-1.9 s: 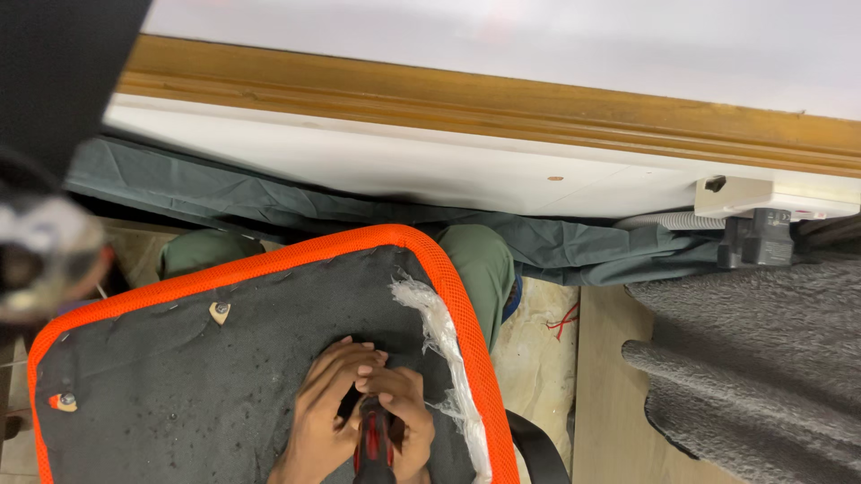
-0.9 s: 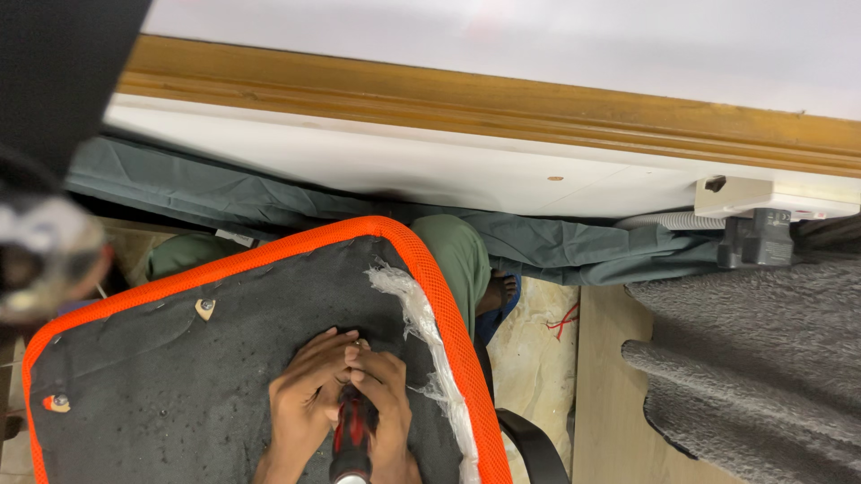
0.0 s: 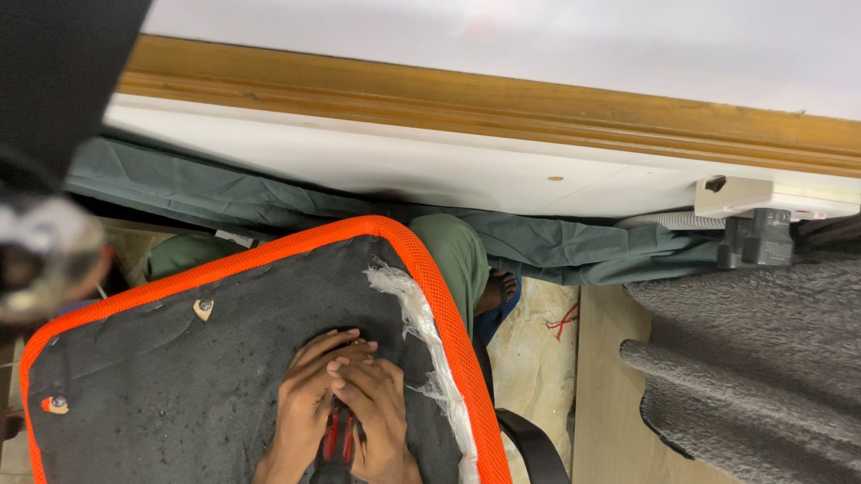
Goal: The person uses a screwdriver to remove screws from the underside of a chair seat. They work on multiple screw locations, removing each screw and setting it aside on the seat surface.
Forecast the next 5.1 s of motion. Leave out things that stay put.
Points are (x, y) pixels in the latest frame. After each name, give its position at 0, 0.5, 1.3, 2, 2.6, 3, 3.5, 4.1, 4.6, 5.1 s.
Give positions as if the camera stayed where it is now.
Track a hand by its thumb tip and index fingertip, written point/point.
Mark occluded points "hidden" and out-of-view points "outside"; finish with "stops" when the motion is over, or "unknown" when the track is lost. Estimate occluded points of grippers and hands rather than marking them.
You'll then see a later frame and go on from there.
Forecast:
red and black screwdriver: (338, 434) (321, 433) (353, 441) (367, 436) (370, 434) (353, 427) (341, 434) (366, 433) (357, 438) (350, 434)
left hand: (347, 369)/(368, 355) (349, 377)/(355, 356) (345, 371)/(356, 360) (350, 370)/(354, 363) (350, 363)/(354, 358) (334, 362)/(350, 355) (338, 367)/(353, 355) (354, 369)/(352, 357) stops
right hand: (337, 408)/(343, 380) (338, 419)/(345, 384) (326, 421)/(341, 380) (325, 411)/(358, 384) (329, 408)/(361, 385) (334, 439)/(351, 379) (331, 406)/(354, 383) (326, 404)/(370, 385) (329, 414)/(347, 374) (332, 408)/(344, 369)

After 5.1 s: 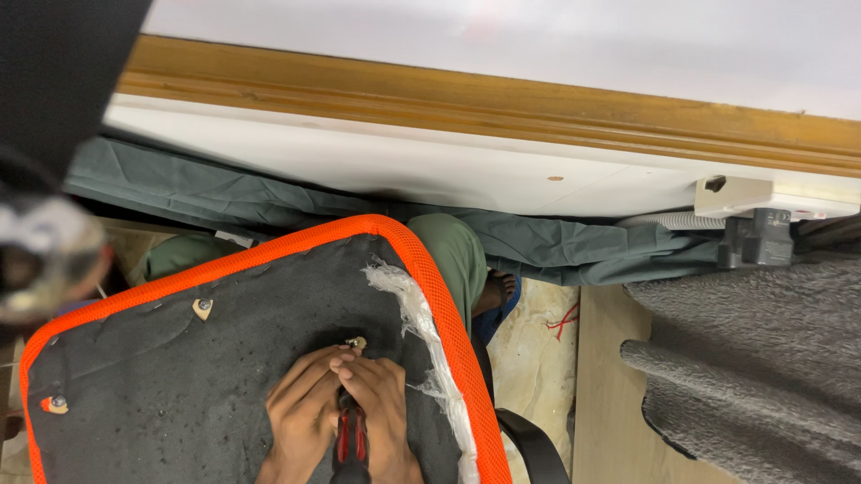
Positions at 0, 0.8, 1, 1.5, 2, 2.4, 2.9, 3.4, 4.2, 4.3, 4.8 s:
red and black screwdriver: (351, 434) (350, 437) (351, 435) (317, 433) (325, 442) (342, 444) (341, 444) (342, 447) (346, 450) (345, 445) (334, 449)
left hand: (336, 368)/(347, 359) (341, 371)/(354, 355) (340, 368)/(357, 355) (352, 390)/(354, 358) (343, 387)/(358, 360) (363, 380)/(366, 359) (339, 403)/(359, 364) (344, 370)/(356, 358) (355, 377)/(362, 359) stops
right hand: (332, 408)/(345, 369) (330, 405)/(344, 379) (332, 405)/(345, 380) (337, 411)/(338, 376) (319, 408)/(342, 390) (332, 416)/(337, 379) (318, 417)/(341, 389) (311, 419)/(338, 387) (319, 421)/(347, 392) (330, 420)/(345, 388) (327, 406)/(347, 394)

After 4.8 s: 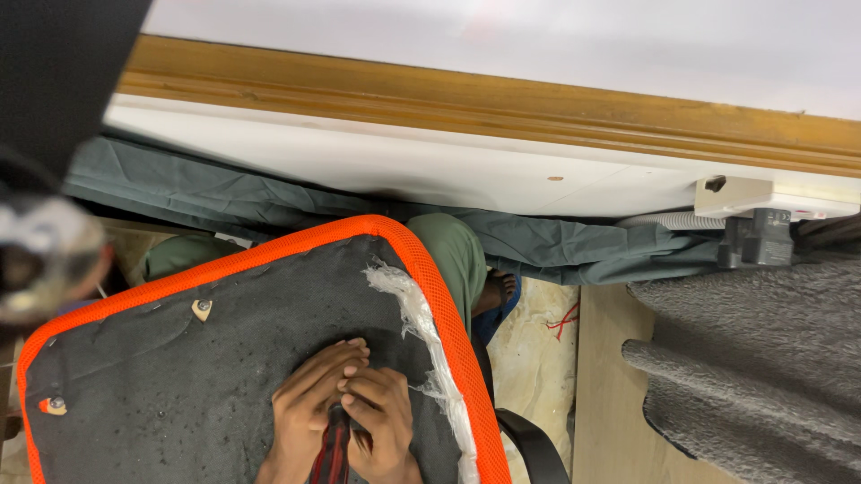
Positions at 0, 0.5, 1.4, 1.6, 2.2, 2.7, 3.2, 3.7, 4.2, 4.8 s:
red and black screwdriver: (334, 448) (340, 449) (343, 448) (330, 440) (351, 437) (360, 437) (349, 442) (353, 439) (340, 441) (349, 451)
left hand: (354, 377)/(362, 355) (348, 379)/(357, 358) (350, 390)/(358, 365) (348, 374)/(353, 354) (336, 370)/(346, 360) (354, 368)/(349, 362) (342, 376)/(345, 368) (336, 375)/(350, 358) (335, 377)/(351, 363) (343, 372)/(355, 361)
right hand: (327, 405)/(347, 393) (327, 415)/(346, 394) (318, 417)/(355, 401) (344, 403)/(338, 381) (339, 409)/(351, 378) (332, 411)/(366, 392) (327, 409)/(343, 376) (344, 410)/(354, 387) (335, 419)/(356, 383) (313, 416)/(355, 396)

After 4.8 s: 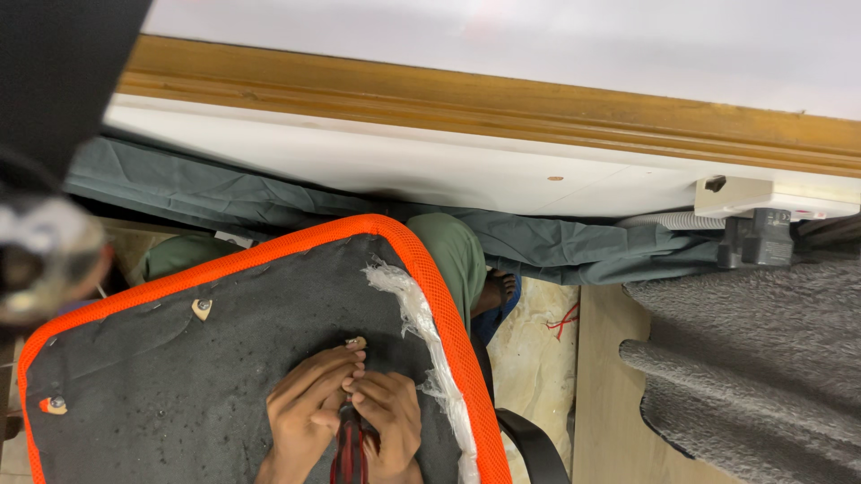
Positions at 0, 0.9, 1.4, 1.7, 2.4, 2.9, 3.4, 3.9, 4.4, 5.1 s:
red and black screwdriver: (350, 450) (363, 448) (380, 445) (396, 435) (395, 428) (389, 441) (388, 448) (388, 449) (365, 438) (347, 410)
left hand: (344, 371)/(355, 360) (349, 375)/(350, 370) (302, 385)/(314, 401) (301, 369)/(312, 408) (365, 382)/(374, 368) (365, 379)/(366, 375) (356, 401)/(354, 387) (367, 403)/(373, 378) (314, 383)/(332, 378) (317, 369)/(302, 390)
right hand: (313, 415)/(355, 396) (332, 419)/(353, 391) (331, 428)/(361, 390) (348, 417)/(369, 382) (374, 414)/(402, 370) (366, 457)/(420, 394) (340, 441)/(372, 388) (391, 463)/(431, 431) (362, 443)/(387, 415) (318, 442)/(332, 421)

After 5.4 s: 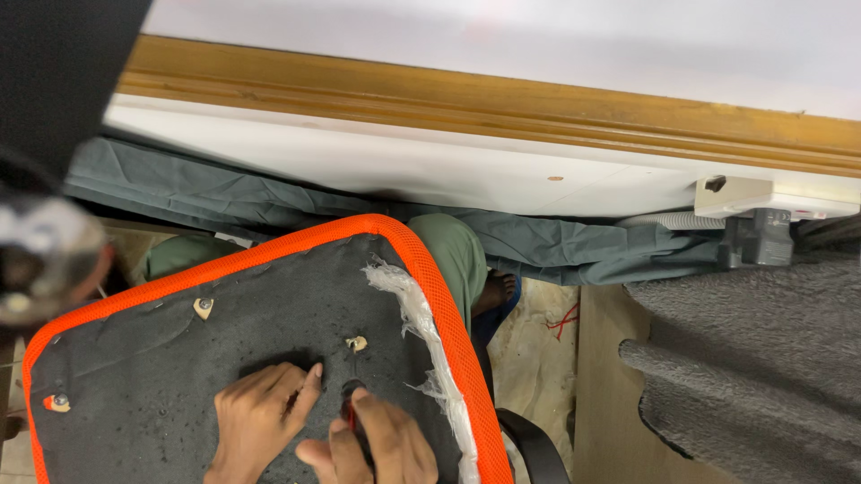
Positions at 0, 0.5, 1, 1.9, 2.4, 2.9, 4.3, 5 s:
red and black screwdriver: (351, 410) (364, 410) (368, 425) (357, 399) (322, 401) (338, 399) (389, 416) (381, 424)
left hand: (316, 368)/(302, 391) (316, 368)/(301, 391) (315, 369)/(302, 391) (311, 376)/(298, 384) (308, 381)/(302, 369) (310, 377)/(298, 385) (315, 370)/(301, 391) (315, 370)/(301, 392)
right hand: (302, 446)/(343, 420) (335, 403)/(375, 402) (345, 430)/(387, 409) (309, 373)/(338, 380) (275, 409)/(320, 373) (290, 425)/(325, 371) (343, 414)/(377, 377) (341, 417)/(365, 387)

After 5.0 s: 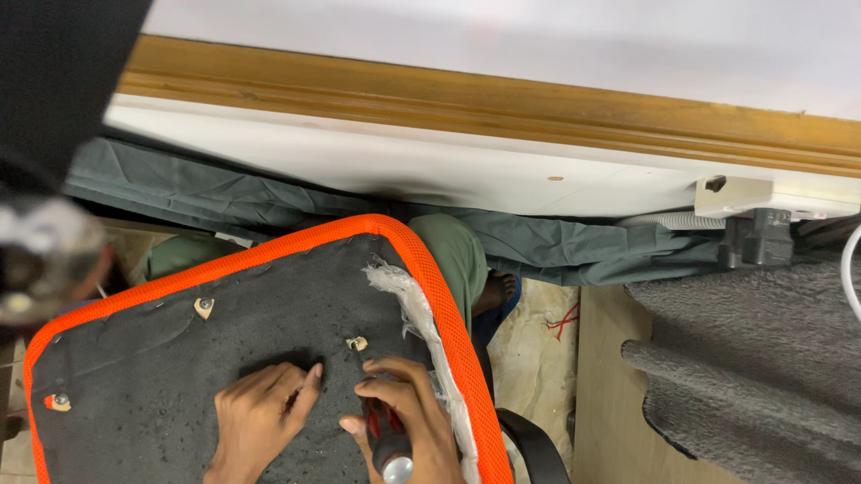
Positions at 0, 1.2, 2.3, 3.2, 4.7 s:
red and black screwdriver: (382, 423) (367, 419) (363, 419) (370, 419) (370, 419)
right hand: (342, 417)/(366, 386) (346, 405)/(365, 363) (350, 415)/(355, 380) (346, 416)/(369, 375) (331, 420)/(370, 379)

